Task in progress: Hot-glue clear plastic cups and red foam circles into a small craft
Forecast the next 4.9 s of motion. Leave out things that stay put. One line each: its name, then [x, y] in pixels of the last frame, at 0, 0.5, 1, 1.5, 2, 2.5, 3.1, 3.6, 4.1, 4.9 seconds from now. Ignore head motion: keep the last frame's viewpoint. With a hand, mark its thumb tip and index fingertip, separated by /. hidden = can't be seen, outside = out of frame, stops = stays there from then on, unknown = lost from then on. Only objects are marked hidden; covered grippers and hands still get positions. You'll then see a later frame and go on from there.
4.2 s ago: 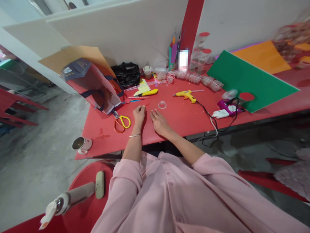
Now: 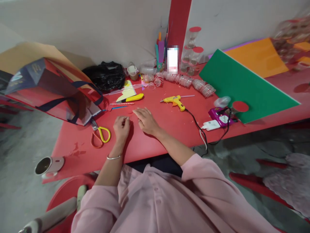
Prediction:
yellow hot glue gun: [175, 101] [173, 100] [177, 95] [172, 95] [170, 95] [170, 95] [171, 94] [173, 100] [173, 107] [173, 107]
right hand: [141, 119]/[132, 110] [176, 106]/[179, 100] [178, 105]/[179, 101] [174, 105]/[176, 100] [173, 106]/[175, 100] [173, 106]/[174, 100] [175, 106]/[175, 101] [178, 107]/[179, 103] [175, 104]/[172, 97] [170, 105]/[166, 100]

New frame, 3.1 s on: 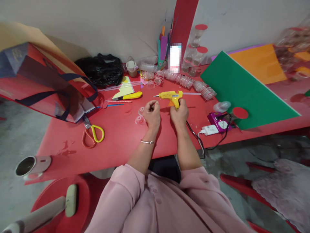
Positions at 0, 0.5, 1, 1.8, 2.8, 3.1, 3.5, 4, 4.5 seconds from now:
yellow hot glue gun: [172, 96] [173, 102] [175, 105] stops
left hand: [157, 102]/[157, 103] [160, 104]/[159, 106] [161, 103]/[159, 108] [146, 117]/[148, 118] [147, 116]/[148, 117] [150, 118]/[148, 118] stops
right hand: [174, 107]/[175, 102] [178, 109]/[179, 105] [175, 106]/[172, 98] [170, 106]/[166, 100] [151, 121]/[152, 116] stops

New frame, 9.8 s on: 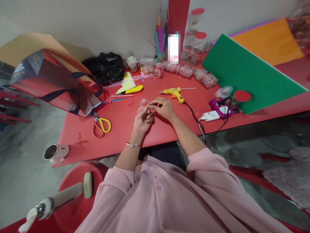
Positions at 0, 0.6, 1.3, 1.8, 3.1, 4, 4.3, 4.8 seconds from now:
right hand: [149, 106]/[148, 106] [148, 106]/[147, 106] [148, 105]/[150, 104] [152, 99]/[159, 108] [152, 106]/[151, 94] stops

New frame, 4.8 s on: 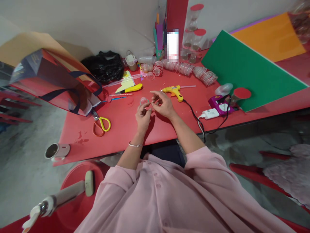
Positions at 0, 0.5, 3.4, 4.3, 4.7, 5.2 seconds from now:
left hand: [151, 107]/[150, 104] [151, 108]/[150, 104] [148, 106]/[148, 104] [151, 109]/[151, 112] [173, 127]/[164, 113] [179, 137]/[176, 121]
right hand: [152, 104]/[150, 93] [152, 104]/[150, 92] [153, 105]/[149, 100] [156, 103]/[153, 105] [162, 95]/[159, 95] [155, 85]/[154, 84]

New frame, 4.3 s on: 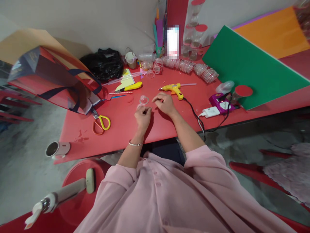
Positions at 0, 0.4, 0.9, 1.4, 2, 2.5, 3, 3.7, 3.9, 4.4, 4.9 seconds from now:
small clear plastic cup: hidden [140, 108] [140, 108] [140, 108] [137, 106] [137, 106] [139, 104] [139, 106] [138, 106] stops
left hand: [151, 108]/[151, 111] [173, 126]/[164, 111] [179, 136]/[176, 119] [142, 109]/[139, 106] [141, 108]/[138, 104] [140, 108]/[138, 102] [140, 107]/[139, 100] [139, 108]/[140, 102] [139, 108]/[138, 102] [135, 105]/[136, 103] [141, 107]/[137, 98]
right hand: [156, 101]/[153, 103] [162, 93]/[159, 93] [155, 83]/[154, 82] [143, 86]/[144, 94] [143, 100]/[140, 89] [141, 100]/[141, 92] [142, 101]/[141, 93] [143, 101]/[141, 93] [142, 101]/[141, 94] [139, 98]/[140, 94] [135, 105]/[139, 100]

